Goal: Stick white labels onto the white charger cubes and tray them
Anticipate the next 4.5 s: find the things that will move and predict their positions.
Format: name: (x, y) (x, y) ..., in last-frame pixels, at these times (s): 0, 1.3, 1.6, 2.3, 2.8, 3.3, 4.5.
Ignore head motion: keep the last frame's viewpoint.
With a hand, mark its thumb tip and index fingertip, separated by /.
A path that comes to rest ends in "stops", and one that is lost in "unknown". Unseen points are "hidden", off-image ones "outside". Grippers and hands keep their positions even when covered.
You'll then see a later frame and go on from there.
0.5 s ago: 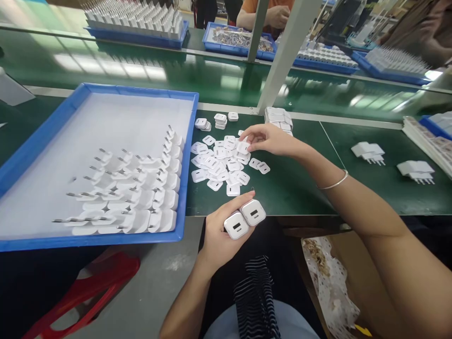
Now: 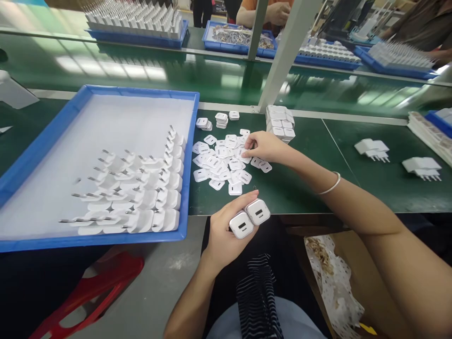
pair of white charger cubes: (249, 218) (291, 212) (294, 214) (293, 215) (293, 216) (294, 214) (289, 214)
white printed label: (246, 153) (324, 209) (315, 208) (310, 207) (307, 208) (309, 207) (299, 210)
left hand: (258, 220)/(257, 198) (297, 213)/(305, 193) (298, 214)/(310, 195) (297, 213)/(308, 196) (297, 215)/(307, 196) (301, 215)/(308, 197) (302, 219)/(309, 199)
right hand: (243, 158)/(248, 152) (320, 211)/(325, 201) (314, 211)/(314, 201) (308, 209)/(306, 199) (307, 213)/(310, 201) (308, 214)/(314, 203) (307, 212)/(304, 195)

